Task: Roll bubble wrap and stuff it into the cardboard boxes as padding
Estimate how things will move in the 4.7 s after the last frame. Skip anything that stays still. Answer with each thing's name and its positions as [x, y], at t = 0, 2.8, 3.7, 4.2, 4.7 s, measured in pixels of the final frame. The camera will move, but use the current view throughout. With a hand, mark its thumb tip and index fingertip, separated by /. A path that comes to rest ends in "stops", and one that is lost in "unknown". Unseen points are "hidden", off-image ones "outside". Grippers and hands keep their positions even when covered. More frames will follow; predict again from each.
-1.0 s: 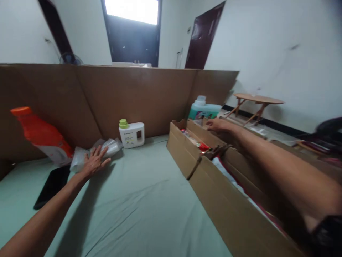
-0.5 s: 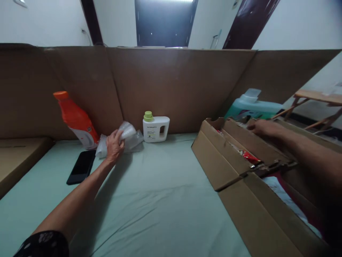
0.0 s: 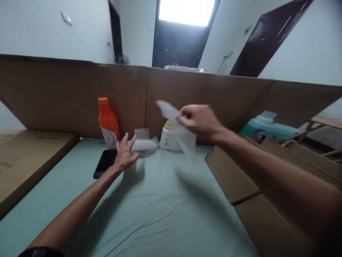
wide bubble wrap sheet: [179, 127] [151, 155] stops
small folded bubble wrap piece: hidden hidden [206, 224] [202, 219] [190, 207]
left hand: [137, 153]/[136, 136] [161, 205]/[165, 194] [187, 224]/[193, 206] [185, 228]/[194, 210] [173, 209]/[182, 202]

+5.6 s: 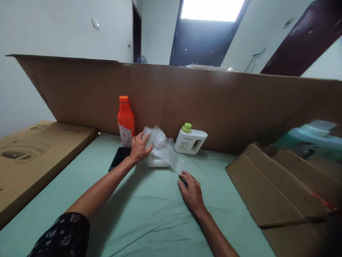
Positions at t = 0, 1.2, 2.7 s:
left hand: [152, 145]/[150, 134] outside/[117, 237] [122, 241]/[127, 213]
right hand: [179, 181]/[177, 177] [158, 177]/[154, 167] outside

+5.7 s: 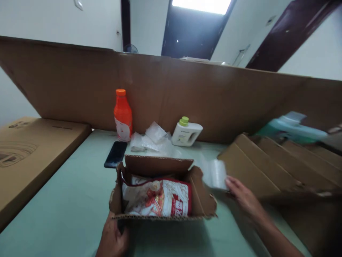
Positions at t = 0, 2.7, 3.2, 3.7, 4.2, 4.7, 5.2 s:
open cardboard box with red-and-white snack bag: [160, 191] hidden hidden [154, 191] [157, 196] [167, 170] [167, 170]
wide bubble wrap sheet: [155, 146] [155, 146] [168, 133] outside outside stops
long curled bubble wrap strip: [214, 173] [229, 192] stops
loosely rolled bubble wrap piece: [156, 133] [160, 126] [159, 134] [158, 142] [158, 142] hidden hidden
right hand: [228, 175]/[226, 174] [170, 129]/[169, 128] [194, 133]/[196, 132] outside [193, 245]/[192, 206] [217, 224]/[209, 212] outside

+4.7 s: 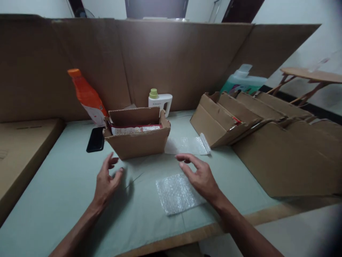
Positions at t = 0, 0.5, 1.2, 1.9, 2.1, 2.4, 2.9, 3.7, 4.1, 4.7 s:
wide bubble wrap sheet: [179, 193] [179, 193] [168, 191] [159, 188] [151, 197] [131, 214] [106, 234] [148, 194] [144, 185] [161, 214]
long curled bubble wrap strip: [188, 145] [188, 145] [188, 145] [189, 150] [189, 162] [154, 169] [138, 185] [155, 190] [179, 209] [192, 237]
left hand: [125, 164]/[116, 151] [156, 156]/[157, 152] [147, 185]/[148, 170] [134, 191]/[130, 171] [128, 199]/[131, 197] [104, 209]/[106, 212] [78, 211]/[81, 207] [126, 169]/[126, 168] [126, 169]/[126, 168] [138, 193]/[139, 185]
right hand: [178, 160]/[173, 155] outside [184, 183]/[183, 179] [196, 157]/[194, 159] [200, 176]/[198, 176] [160, 183]/[160, 187] [166, 194]/[158, 189] [174, 191]/[165, 186] [213, 212]/[204, 216] [183, 214]/[171, 192]

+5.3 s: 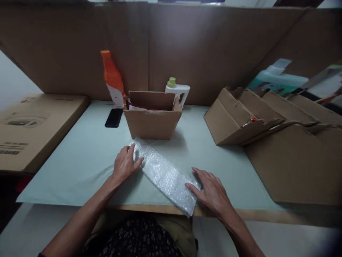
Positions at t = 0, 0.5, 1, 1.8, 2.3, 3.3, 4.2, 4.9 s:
wide bubble wrap sheet: [162, 176] [159, 184] [160, 187] [154, 205] [153, 195] [154, 187] [150, 198] [175, 172]
long curled bubble wrap strip: [172, 187] [158, 177] [158, 179] [151, 188] [152, 178] [156, 172] [159, 189] [175, 172]
left hand: [140, 157]/[135, 145] [141, 150]/[143, 141] [141, 149]/[142, 138] [141, 230]/[152, 224] [139, 217]/[144, 209] [143, 189]/[145, 178] [142, 195]/[150, 183] [142, 148]/[141, 124]
right hand: [188, 183]/[190, 170] [176, 200]/[174, 184] [173, 197]/[171, 184] [167, 212]/[169, 195] [158, 217]/[156, 195] [160, 192]/[158, 181] [165, 185]/[167, 169] [180, 170]/[177, 164]

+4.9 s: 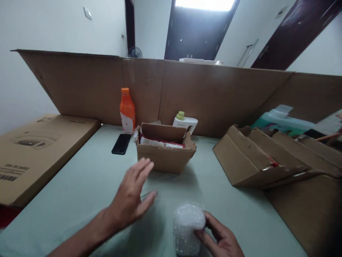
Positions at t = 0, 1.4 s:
wide bubble wrap sheet: [189, 227] [163, 146]
long curled bubble wrap strip: [189, 227] [163, 146]
left hand: [151, 191]/[153, 164] [146, 150]/[145, 132]
right hand: [196, 227]/[190, 213] [174, 139]/[170, 132]

